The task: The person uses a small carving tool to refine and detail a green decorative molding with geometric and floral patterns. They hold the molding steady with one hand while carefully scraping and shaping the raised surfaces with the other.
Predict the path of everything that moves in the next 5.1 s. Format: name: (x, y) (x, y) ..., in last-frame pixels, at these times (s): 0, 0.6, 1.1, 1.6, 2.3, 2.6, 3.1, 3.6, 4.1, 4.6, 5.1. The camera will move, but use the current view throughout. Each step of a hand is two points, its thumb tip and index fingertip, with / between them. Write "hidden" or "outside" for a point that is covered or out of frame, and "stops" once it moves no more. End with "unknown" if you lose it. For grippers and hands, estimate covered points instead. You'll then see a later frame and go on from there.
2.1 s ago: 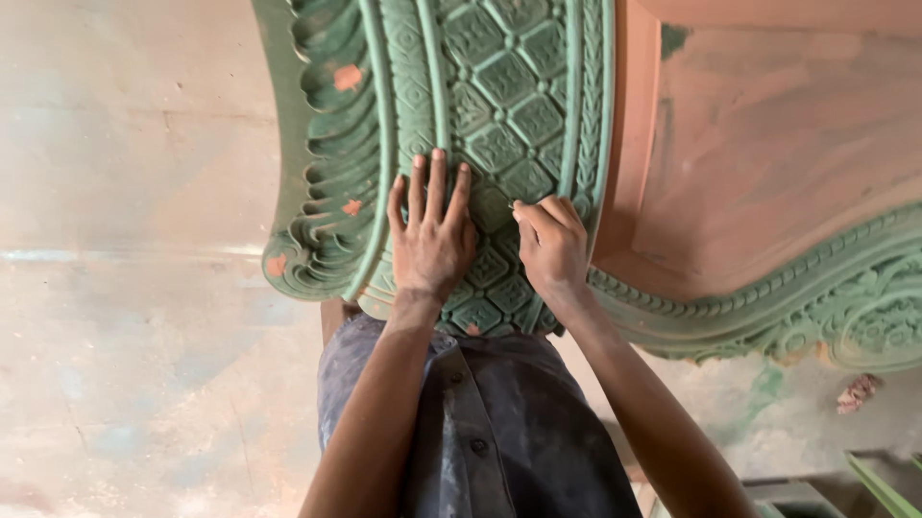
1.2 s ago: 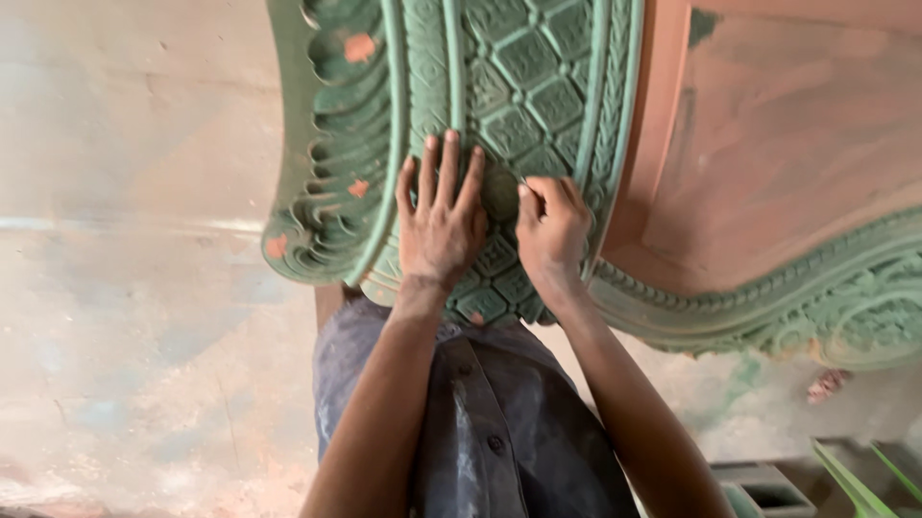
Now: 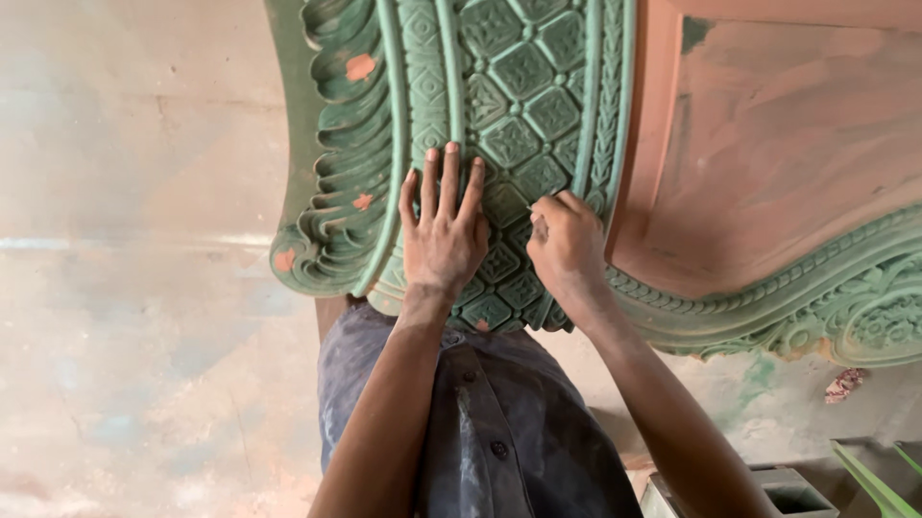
small gray-green scraping tool: (553, 207) (531, 211) (526, 196) (538, 153) (549, 211) (510, 222) hidden hidden hidden hidden hidden
left hand: (475, 210)/(477, 158) (477, 209)/(478, 155) (477, 210)/(476, 156) (473, 208)/(476, 156) (487, 230)/(494, 195) (515, 240)/(514, 213) (492, 157)/(506, 133) (508, 162)/(513, 150) (498, 177)/(509, 158) (505, 161)/(511, 149) (517, 156)/(517, 154)
right hand: (541, 214)/(540, 215) (532, 221)/(537, 216) (532, 202)/(532, 197) (548, 159)/(545, 147) (551, 217)/(562, 216) (527, 247)/(520, 219) (587, 138)/(587, 127) (592, 152)/(591, 128) (598, 154)/(599, 127) (598, 152)/(601, 125) (603, 143)/(602, 123)

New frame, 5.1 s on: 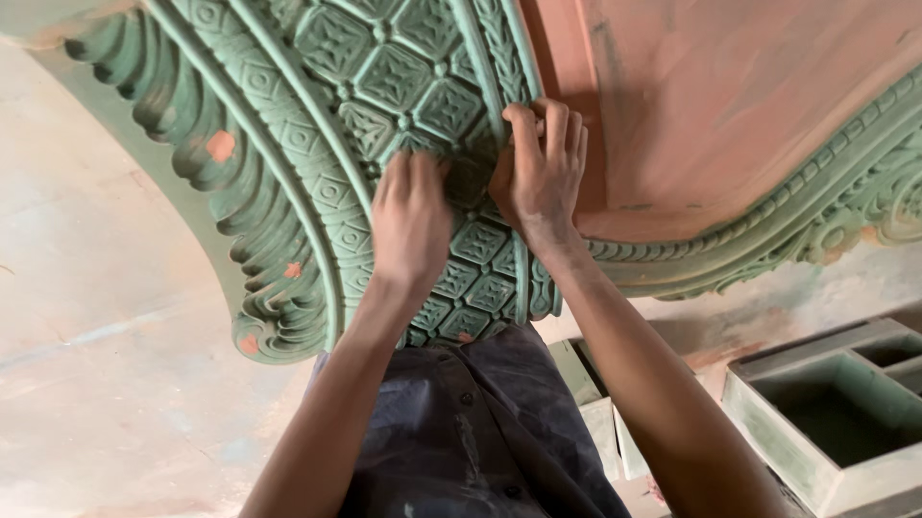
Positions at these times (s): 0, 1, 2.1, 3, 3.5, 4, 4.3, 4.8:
left hand: (435, 169)/(435, 167) (423, 195)/(420, 188) (415, 211)/(406, 208) (355, 181)/(327, 151) (366, 180)/(334, 147) (367, 182)/(336, 147) (371, 180)/(338, 145) (371, 174)/(338, 141)
right hand: (520, 125)/(509, 106) (520, 142)/(509, 117) (508, 135)/(495, 116) (420, 176)/(420, 166) (411, 167)/(414, 171) (417, 169)/(417, 169) (413, 165)/(408, 161) (409, 169)/(397, 164)

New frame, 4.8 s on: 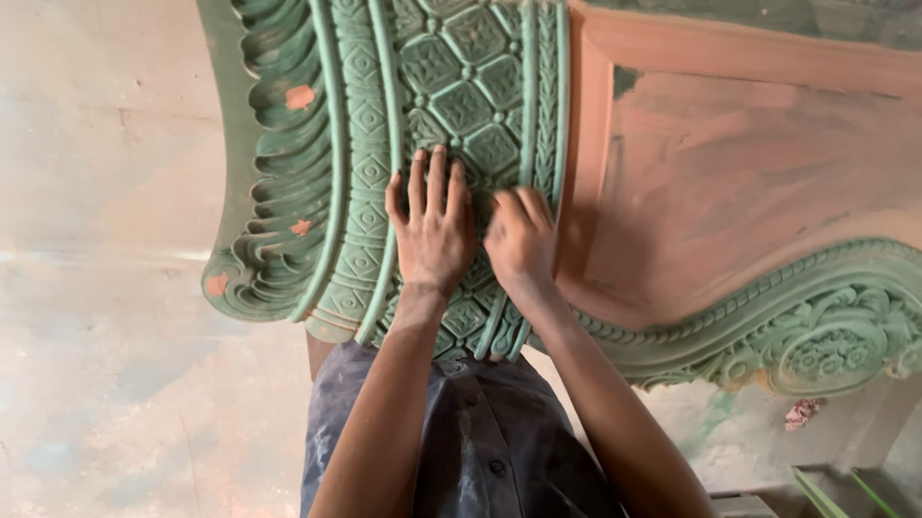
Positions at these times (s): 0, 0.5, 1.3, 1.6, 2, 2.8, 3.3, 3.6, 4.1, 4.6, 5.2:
small gray-green scraping tool: hidden hidden (530, 215) (524, 221) (520, 220) (488, 232) (509, 215) (503, 214) (492, 214) (480, 213) (500, 243)
left hand: (466, 200)/(452, 164) (467, 199)/(455, 163) (460, 208)/(454, 167) (444, 233)/(442, 193) (442, 235)/(438, 191) (437, 247)/(435, 200) (436, 247)/(434, 199) (436, 251)/(431, 197) (444, 236)/(447, 188) (416, 247)/(451, 203) (402, 262)/(395, 221)
right hand: (503, 208)/(498, 200) (516, 208)/(519, 205) (527, 224)/(537, 223) (521, 218)/(529, 227) (516, 218)/(520, 229) (486, 233)/(489, 241) (505, 217)/(505, 230) (493, 215)/(493, 224) (502, 224)/(500, 237) (486, 222)/(491, 220) (512, 244)/(509, 240)

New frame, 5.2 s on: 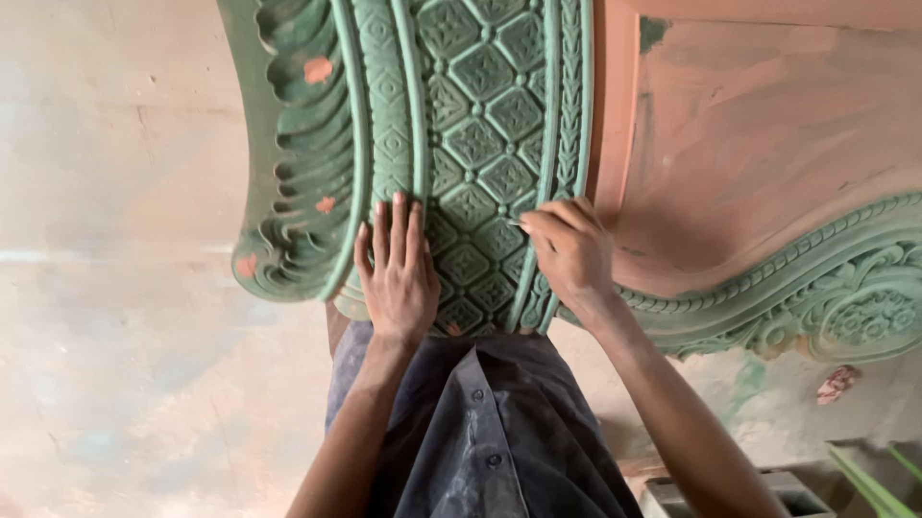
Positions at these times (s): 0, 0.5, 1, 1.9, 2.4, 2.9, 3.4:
small gray-green scraping tool: (514, 222) hidden hidden hidden hidden (517, 206) (524, 202)
left hand: (419, 242)/(412, 202) (425, 240)/(417, 199) (425, 235)/(415, 194) (422, 233)/(413, 192) (423, 231)/(414, 188) stops
right hand: (526, 222)/(524, 218) (501, 225)/(482, 220) (507, 205)/(485, 201) (502, 210)/(480, 204) (522, 197)/(491, 193) (526, 216)/(525, 211) (525, 211)/(524, 204)

